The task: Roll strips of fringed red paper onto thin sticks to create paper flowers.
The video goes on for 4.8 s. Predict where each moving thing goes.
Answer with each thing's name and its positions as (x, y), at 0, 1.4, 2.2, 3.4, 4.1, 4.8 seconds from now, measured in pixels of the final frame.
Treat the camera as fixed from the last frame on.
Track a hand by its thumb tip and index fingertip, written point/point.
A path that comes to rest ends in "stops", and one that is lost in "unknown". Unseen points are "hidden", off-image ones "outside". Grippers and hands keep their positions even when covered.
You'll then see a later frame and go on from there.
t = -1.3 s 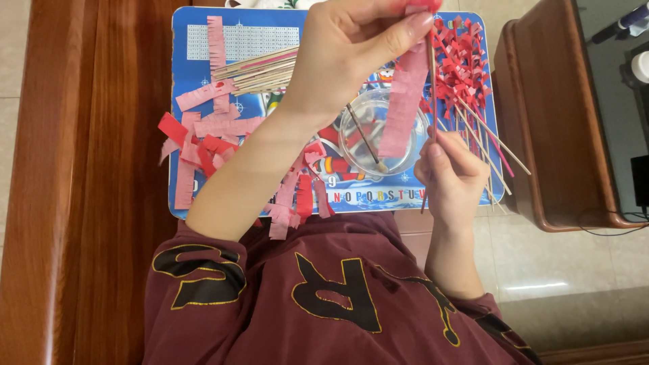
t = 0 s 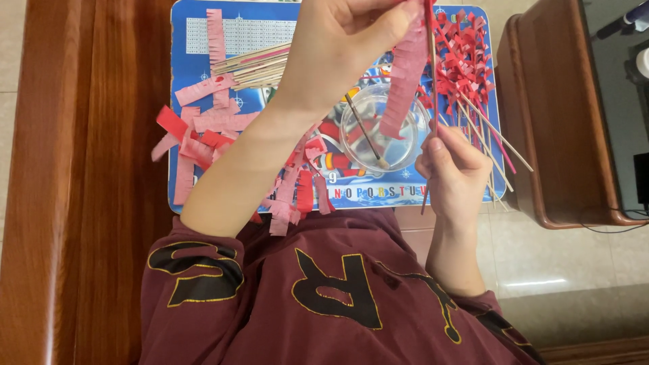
thin wooden stick: (434, 101) (422, 98) (409, 103) (421, 101) (424, 96) (423, 95)
fringed red and pink paper strip: (408, 69) (409, 42) (405, 84) (405, 73) (415, 73) (417, 59)
left hand: (411, 15)/(424, 1) (410, 29)/(411, 21) (395, 34)/(404, 25) (408, 67)/(402, 18) (420, 79)/(410, 24) (421, 88)/(411, 36)
right hand: (435, 143)/(432, 124) (421, 141)/(432, 123) (417, 146)/(421, 130) (422, 140)/(428, 126) (420, 140)/(433, 136) (426, 138)/(432, 127)

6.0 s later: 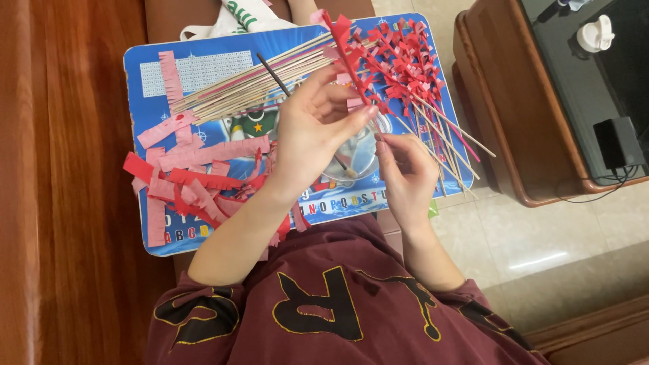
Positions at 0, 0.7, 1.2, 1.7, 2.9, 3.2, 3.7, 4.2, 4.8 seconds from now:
thin wooden stick: (366, 104) (368, 105) (371, 109) (371, 104) (358, 104) (353, 107) (293, 78) (314, 84) (324, 86)
fringed red and pink paper strip: (347, 66) (352, 62) (353, 66) (351, 66) (331, 78) (323, 80) (248, 61) (275, 64) (290, 67)
left hand: (369, 114)/(353, 66) (369, 115)/(355, 76) (376, 124)/(363, 83) (374, 125)/(361, 86) (369, 122)/(359, 90) (367, 123)/(356, 88) (293, 76)/(265, 48) (324, 91)/(304, 69) (338, 96)/(318, 73)
right hand: (379, 146)/(379, 138) (381, 143)/(381, 136) (379, 145)/(387, 136) (385, 142)/(384, 132) (384, 135)/(388, 127) (383, 134)/(387, 124) (363, 147)/(357, 136) (374, 148)/(362, 138) (376, 137)/(363, 124)

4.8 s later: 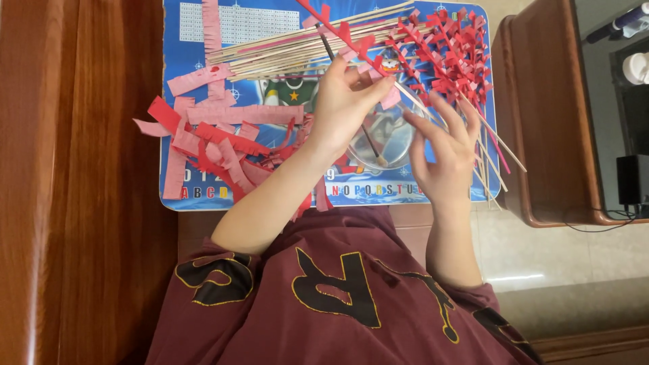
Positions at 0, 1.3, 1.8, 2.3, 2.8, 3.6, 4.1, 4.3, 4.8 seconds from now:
thin wooden stick: (375, 67) (413, 88) (390, 73) (397, 71) (393, 66) (391, 69) (418, 73) (433, 84) (442, 91)
fringed red and pink paper strip: (345, 39) (399, 53) (372, 31) (383, 22) (383, 20) (379, 22) (427, 27) (449, 37) (477, 47)
left hand: (389, 80)/(371, 51) (405, 92)/(394, 49) (399, 92)/(404, 85) (404, 90)/(411, 85) (401, 89)/(408, 84) (401, 85)/(402, 83) (416, 102)/(421, 92) (427, 106)/(429, 94) (423, 113)/(425, 99)
right hand: (420, 130)/(412, 115) (424, 122)/(429, 105) (413, 126)/(420, 104) (412, 132)/(418, 108) (407, 129)/(417, 112) (401, 130)/(407, 106) (444, 126)/(460, 99) (460, 122)/(479, 94) (441, 106)/(474, 69)

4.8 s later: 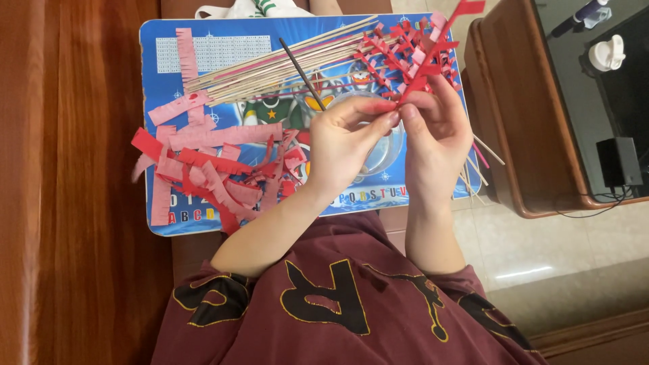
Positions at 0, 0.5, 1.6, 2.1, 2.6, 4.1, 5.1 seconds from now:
thin wooden stick: (406, 96) (432, 95) (432, 113) (439, 114) (455, 102) hidden hidden
fringed red and pink paper strip: (431, 53) (476, 57) (470, 71) (473, 71) (455, 57) hidden hidden
left hand: (391, 118)/(391, 105) (397, 130)/(394, 119) (392, 146)/(400, 126) (383, 130)/(390, 111) (332, 101)/(333, 81) (233, 80)/(226, 65) (258, 81)/(266, 71)
right hand: (406, 110)/(432, 73) (418, 111)/(442, 76) (415, 136)/(416, 96) (425, 129)/(423, 125) (466, 97)/(472, 96) (497, 93)/(487, 96) (492, 93)/(483, 93)

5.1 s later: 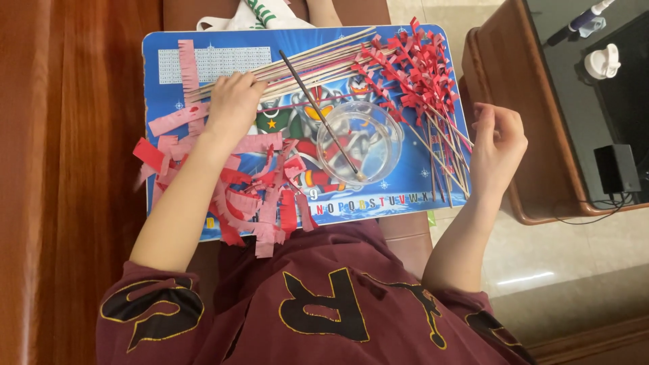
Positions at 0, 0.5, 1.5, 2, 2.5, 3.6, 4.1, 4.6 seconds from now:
thin wooden stick: hidden hidden hidden (470, 140) (445, 142) (486, 160) (463, 108) (431, 168)
fringed red and pink paper strip: hidden hidden hidden hidden hidden (225, 116) (253, 129) (336, 152)
left hand: (255, 97)/(263, 87) (258, 91)/(258, 90) (201, 92)/(199, 73) (253, 143)/(254, 131) (264, 145)/(263, 138) (237, 118)/(230, 99) (257, 101)/(247, 63) (348, 143)/(350, 131)
right hand: (487, 107)/(478, 106) (488, 109)/(479, 107) (430, 115)/(425, 108) (500, 135)/(471, 141) (411, 126)/(402, 131) (422, 131)/(410, 128) (448, 137)/(447, 108) (437, 140)/(427, 127)

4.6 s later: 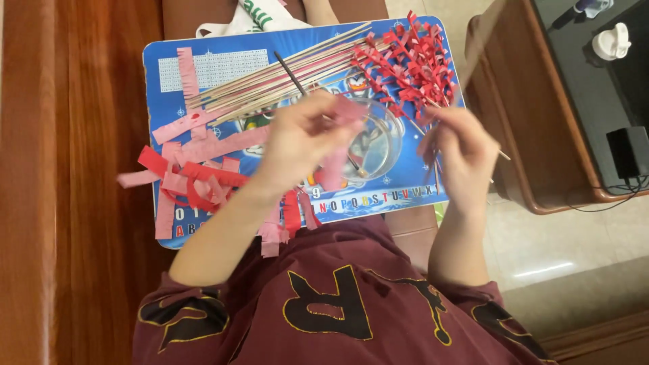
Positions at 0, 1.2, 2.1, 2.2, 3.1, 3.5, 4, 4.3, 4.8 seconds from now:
thin wooden stick: (436, 152) (416, 100) (388, 115) (383, 121) (396, 113) (393, 116) (400, 116) (387, 116) (385, 118)
fringed red and pink paper strip: (340, 140) (334, 108) (353, 97) (354, 112) (363, 107) (361, 107) (368, 103) (358, 97) (366, 85)
left hand: (352, 130)/(353, 119) (349, 52)/(353, 42) (363, 55)/(364, 40) (373, 60)/(365, 41) (367, 51)/(377, 46) (364, 48)/(374, 43) (370, 56)/(376, 35) (363, 51)/(362, 39) (357, 52)/(353, 34)
right hand: (442, 124)/(431, 111) (420, 143)/(424, 113) (396, 151)/(395, 125) (394, 151)/(394, 127) (401, 149)/(402, 125) (398, 149)/(401, 124) (403, 147)/(408, 123) (397, 149)/(397, 128) (399, 150)/(400, 132)

